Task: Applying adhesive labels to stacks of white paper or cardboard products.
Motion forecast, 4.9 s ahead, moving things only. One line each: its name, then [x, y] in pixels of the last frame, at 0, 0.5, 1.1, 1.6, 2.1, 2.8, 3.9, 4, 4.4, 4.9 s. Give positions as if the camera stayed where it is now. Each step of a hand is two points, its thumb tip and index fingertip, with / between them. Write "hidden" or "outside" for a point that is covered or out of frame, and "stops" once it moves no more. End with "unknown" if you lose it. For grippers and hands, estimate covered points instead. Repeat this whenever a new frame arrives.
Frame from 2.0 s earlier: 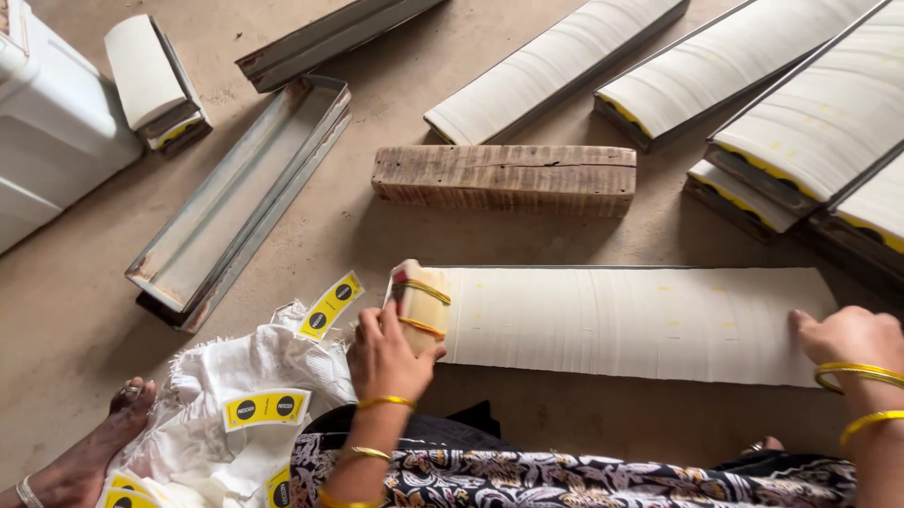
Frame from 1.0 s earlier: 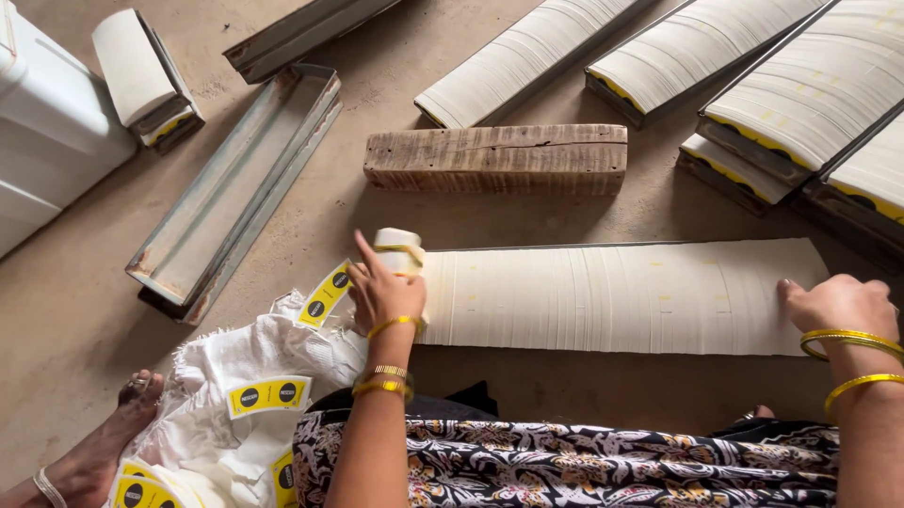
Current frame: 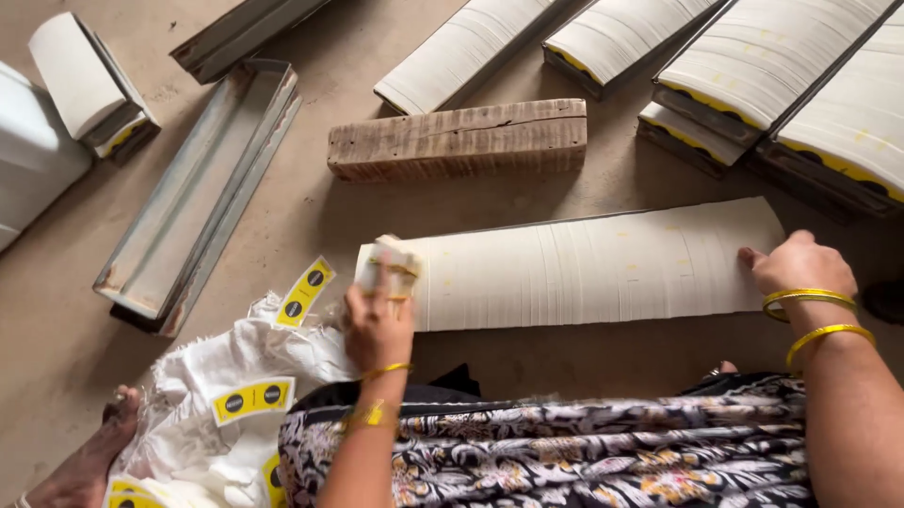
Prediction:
rubber-banded bundle of paper: [394, 275] [427, 238] [537, 212] [685, 232] [806, 173] [843, 262] [572, 159] [572, 163] [583, 189] [583, 189]
left hand: [400, 286]/[363, 240] [451, 277]/[418, 238] [551, 258]/[530, 206] [682, 264]/[711, 208] [796, 221]/[844, 179] [823, 273]/[857, 252] [583, 188]/[575, 137] [580, 191]/[583, 159] [681, 207]/[688, 198] [684, 219]/[688, 210]
right hand: [744, 253]/[800, 253] [747, 252]/[803, 254] [795, 229]/[849, 207] outside/[897, 192] outside outside [813, 224]/[797, 240] [796, 230]/[782, 229] [789, 253]/[783, 251] [776, 258]/[779, 255]

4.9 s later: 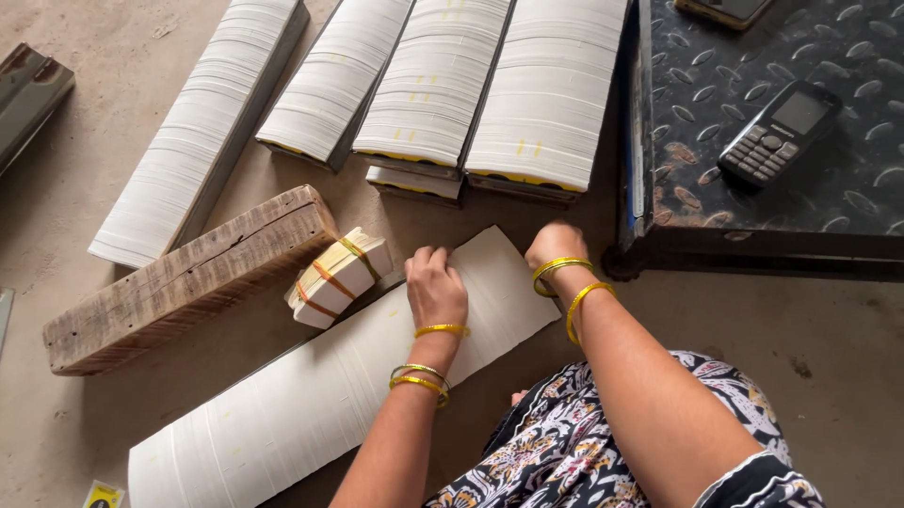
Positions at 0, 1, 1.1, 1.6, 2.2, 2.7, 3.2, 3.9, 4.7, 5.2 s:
left hand: [446, 266]/[447, 254] [461, 256]/[470, 244] [466, 253]/[473, 244] [484, 241]/[474, 249] [479, 240]/[476, 247] [470, 247]/[484, 237] [487, 245]/[482, 245] [512, 265]/[458, 200] outside outside
right hand: [544, 255]/[548, 248] [535, 261]/[538, 263] [532, 268]/[537, 271] [528, 264]/[530, 271] [528, 263]/[529, 271] [537, 263]/[540, 267] [528, 260]/[531, 266] [520, 259]/[533, 257] [539, 247]/[557, 243] unknown

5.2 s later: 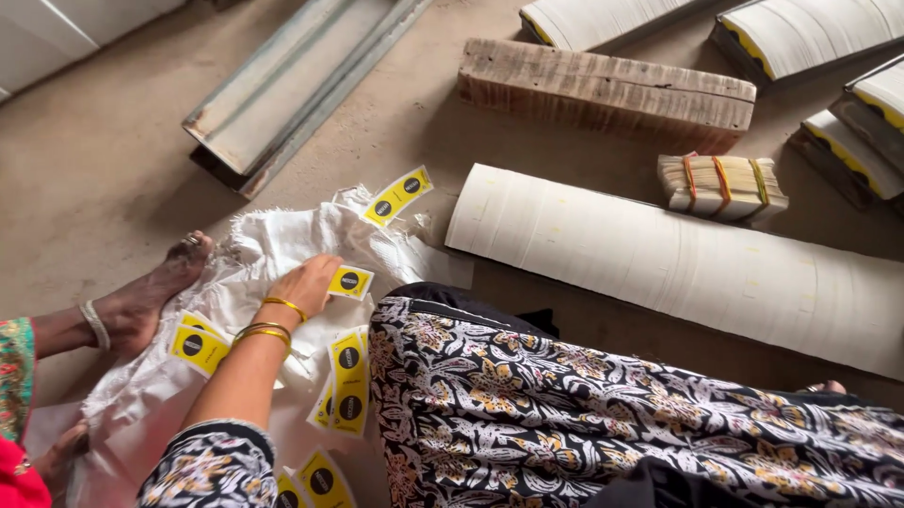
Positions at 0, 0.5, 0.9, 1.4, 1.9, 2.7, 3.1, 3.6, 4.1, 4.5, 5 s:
thin stack of yellow labels: [340, 279] [334, 279] [326, 292] [406, 380] [412, 371] [889, 326] outside outside outside outside outside
left hand: [327, 295]/[338, 264] [323, 294]/[325, 258] [332, 307]/[336, 284] [402, 396]/[391, 359] [394, 381]/[390, 340] [798, 288]/[810, 240] outside outside outside outside outside

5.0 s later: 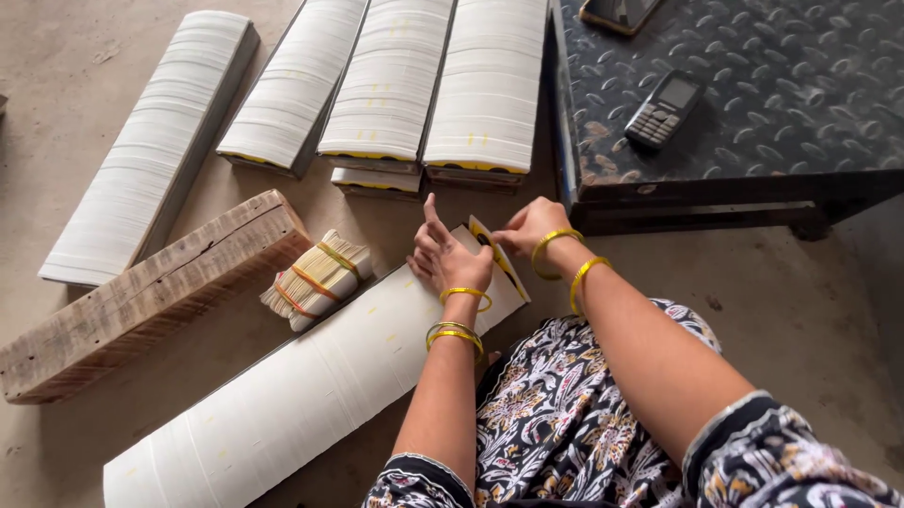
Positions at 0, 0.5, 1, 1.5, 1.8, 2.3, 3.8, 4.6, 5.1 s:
left hand: [491, 244]/[426, 197] [491, 243]/[430, 196] [488, 244]/[428, 194] [481, 251]/[425, 197] [479, 252]/[421, 199] [484, 251]/[423, 201] [211, 386]/[190, 362] outside outside
right hand: [496, 241]/[508, 241] [487, 240]/[492, 233] [510, 265]/[514, 260] [511, 273]/[514, 267] [504, 270]/[508, 264] [501, 262]/[503, 254] [515, 246]/[517, 242] unknown

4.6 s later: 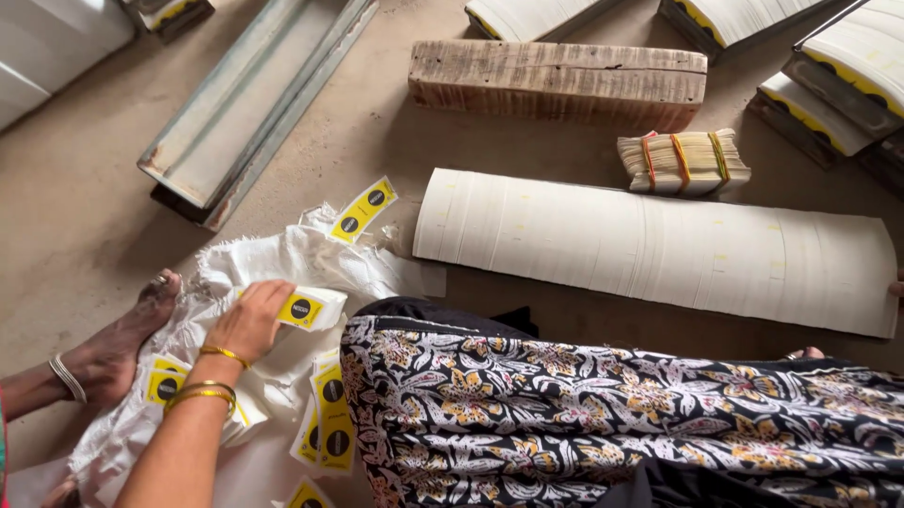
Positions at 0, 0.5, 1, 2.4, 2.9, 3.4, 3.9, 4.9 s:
thin stack of yellow labels: [294, 306] [288, 311] [330, 427] outside outside outside outside outside
left hand: [277, 320]/[290, 282] [292, 333]/[288, 299] [383, 403]/[382, 399] [832, 252]/[834, 187] outside outside outside outside

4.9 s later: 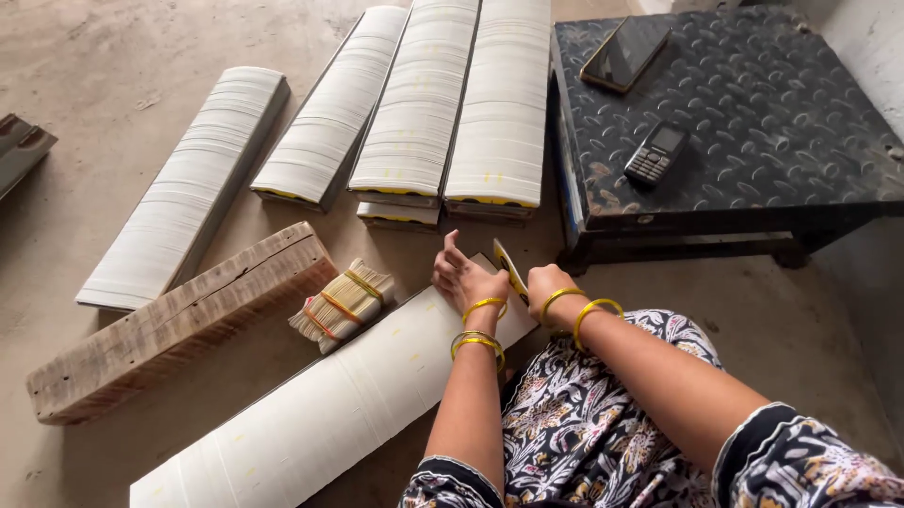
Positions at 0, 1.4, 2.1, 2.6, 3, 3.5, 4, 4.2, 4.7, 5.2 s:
right hand: [538, 302]/[538, 294] [501, 256]/[500, 250] [500, 259]/[503, 249] [497, 259]/[498, 250] [520, 275]/[525, 271] [530, 294]/[534, 283] [506, 250]/[507, 243] [503, 252]/[503, 245] [521, 277]/[523, 269] [523, 296]/[525, 289]

